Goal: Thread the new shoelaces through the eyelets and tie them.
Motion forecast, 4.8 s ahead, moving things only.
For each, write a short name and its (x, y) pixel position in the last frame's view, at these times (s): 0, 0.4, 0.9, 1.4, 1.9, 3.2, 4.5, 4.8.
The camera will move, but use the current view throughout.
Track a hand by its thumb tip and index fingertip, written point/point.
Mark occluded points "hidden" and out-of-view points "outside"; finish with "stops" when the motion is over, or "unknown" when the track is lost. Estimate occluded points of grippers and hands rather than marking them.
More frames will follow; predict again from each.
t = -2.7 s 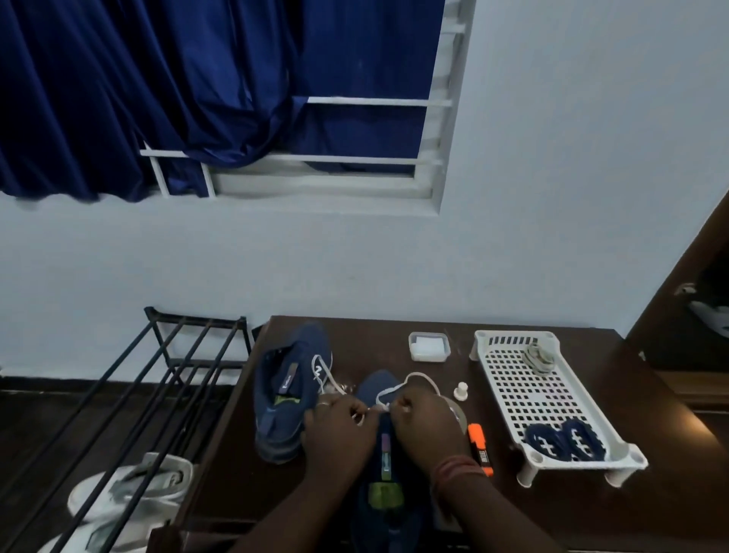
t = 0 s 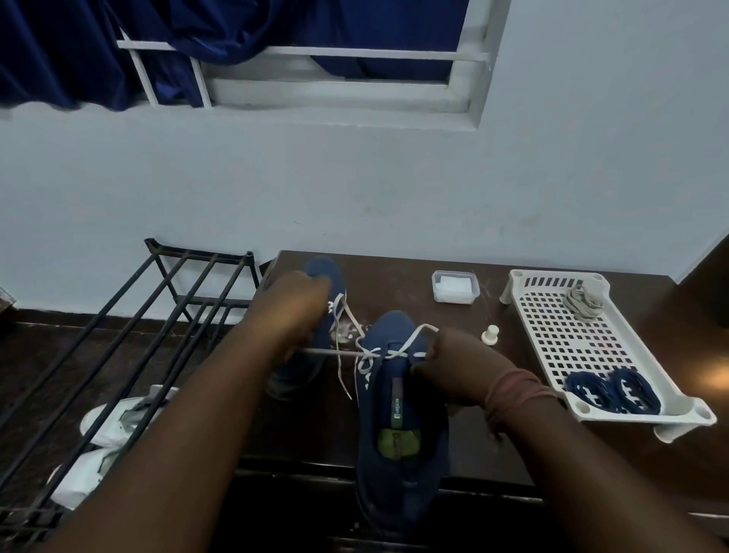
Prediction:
white shoelace: (370, 353) (366, 311) (370, 339) (377, 353) (386, 352) (392, 339) (337, 349) (337, 350)
left hand: (327, 285)/(330, 303) (334, 233)/(343, 256) (379, 288)/(364, 315) (377, 336)/(354, 353) (404, 288)/(405, 300) (388, 325)/(383, 283) (408, 349)/(398, 366) (406, 348)/(396, 360)
right hand: (419, 363)/(421, 373) (413, 368)/(423, 373) (421, 360)/(433, 363) (433, 356)/(432, 367) (408, 315)/(429, 256) (418, 334)/(425, 357) (433, 365)/(428, 367) (433, 371)/(429, 365)

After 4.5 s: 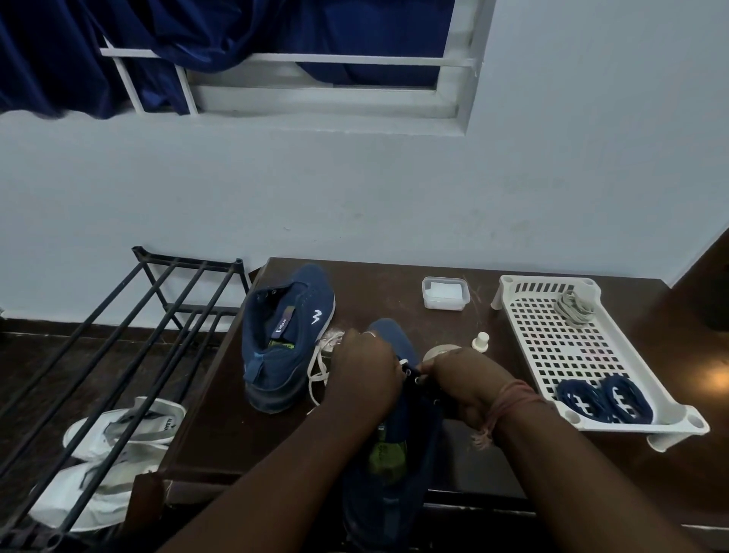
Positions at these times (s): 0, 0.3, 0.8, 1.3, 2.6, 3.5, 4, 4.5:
white shoelace: (322, 359) (323, 360) (322, 360) (325, 360) (387, 364) (389, 366) (414, 374) (382, 360)
left hand: (394, 359)/(385, 376) (393, 357)/(384, 369) (396, 355)/(388, 363) (388, 363)/(388, 371) (367, 365)/(351, 360) (343, 349)/(333, 354) (393, 362)/(363, 373) (349, 367)/(350, 370)
right hand: (420, 374)/(416, 377) (420, 381)/(417, 374) (418, 386)/(414, 368) (418, 365)/(412, 372) (415, 361)/(430, 379) (434, 371)/(440, 384) (432, 358)/(435, 367) (389, 358)/(381, 350)

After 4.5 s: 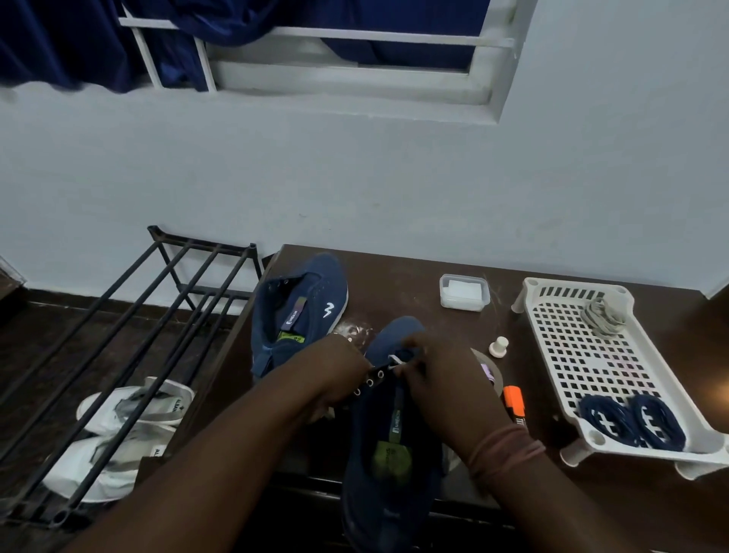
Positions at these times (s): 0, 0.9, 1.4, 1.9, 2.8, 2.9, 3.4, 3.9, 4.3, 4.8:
white shoelace: (395, 361) (384, 366) (376, 361) (377, 350) (379, 366) (387, 365) (359, 366) (378, 346) (384, 343) (404, 363)
left hand: (360, 366)/(361, 369) (369, 370)/(387, 379) (345, 319)/(354, 321) (359, 266)/(362, 294) (368, 315)/(355, 329) (367, 347)/(355, 336) (392, 269)/(410, 284) (353, 272)/(363, 243) (319, 276)/(324, 265) (416, 349)/(424, 348)
right hand: (403, 360)/(395, 351) (398, 363)/(390, 370) (411, 382)/(430, 367) (428, 389)/(446, 387) (443, 382)/(450, 385) (440, 382)/(449, 386) (372, 325)/(377, 342) (382, 341)/(387, 366) (472, 362)/(460, 378) (425, 345)/(430, 351)

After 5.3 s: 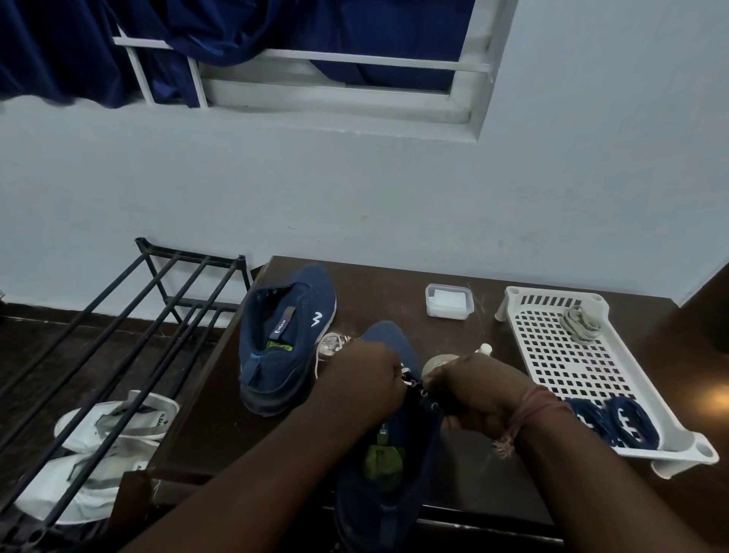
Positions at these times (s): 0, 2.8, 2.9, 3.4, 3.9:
white shoelace: (406, 376) (388, 373) (388, 372) (391, 375) (393, 376)
left hand: (396, 370)/(385, 382) (340, 359)/(325, 368) (345, 351)/(331, 364) (353, 376)/(353, 377) (365, 373)/(355, 379)
right hand: (426, 385)/(423, 389) (450, 376)/(460, 386) (441, 383)/(450, 396) (426, 357)/(437, 361) (460, 363)/(453, 356)

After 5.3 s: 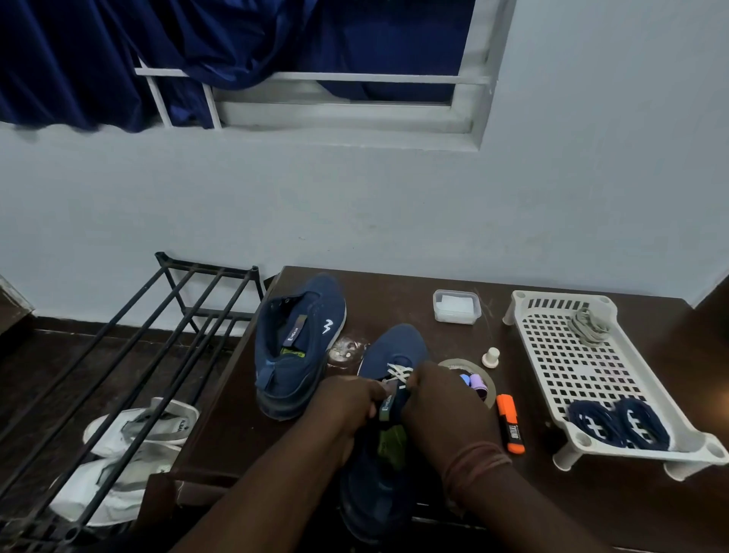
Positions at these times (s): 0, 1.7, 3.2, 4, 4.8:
white shoelace: (398, 374) (398, 377) (395, 372) (330, 430) (328, 431)
left hand: (389, 395)/(385, 401) (385, 386)/(388, 397) (376, 361)/(377, 373) (355, 368)/(353, 374) (363, 376)/(372, 382)
right hand: (416, 382)/(413, 382) (403, 393)/(413, 394) (395, 378)/(392, 367) (390, 368)/(390, 387) (388, 404)/(395, 409)

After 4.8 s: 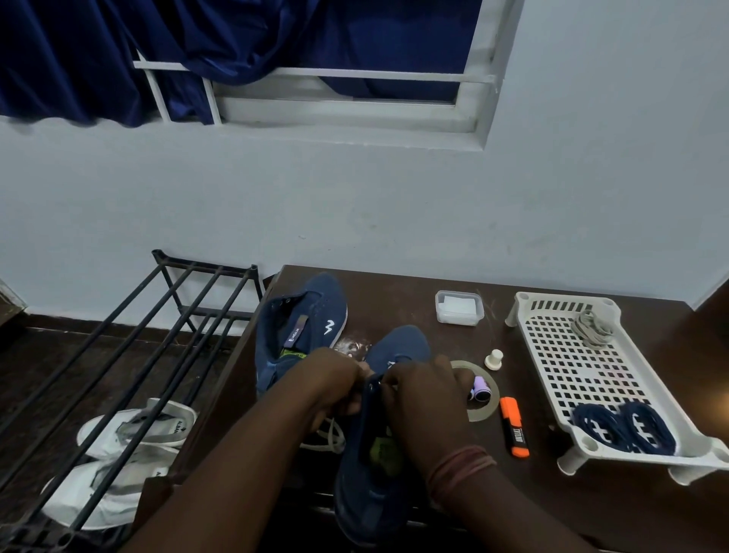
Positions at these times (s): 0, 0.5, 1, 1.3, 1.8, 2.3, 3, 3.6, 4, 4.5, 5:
white shoelace: (330, 434) (328, 435) (361, 382) (365, 377) (364, 380) (361, 387) (353, 355) (366, 358) (395, 356) (401, 369) (401, 375)
left hand: (367, 378)/(375, 385) (366, 383)/(374, 387) (342, 326)/(339, 342) (360, 310)/(358, 334) (317, 291)/(309, 321) (339, 398)/(319, 389) (371, 286)/(390, 295) (317, 304)/(330, 298) (398, 353)/(418, 341) (384, 367)/(389, 388) (398, 377)/(382, 380)
right hand: (391, 407)/(399, 412) (398, 372)/(393, 373) (421, 402)/(433, 384) (432, 398)/(439, 378) (430, 398)/(436, 374) (437, 394)/(442, 371) (364, 343)/(367, 364) (423, 372)/(426, 392) (406, 355)/(427, 329) (395, 413)/(391, 383) (417, 396)/(428, 408)

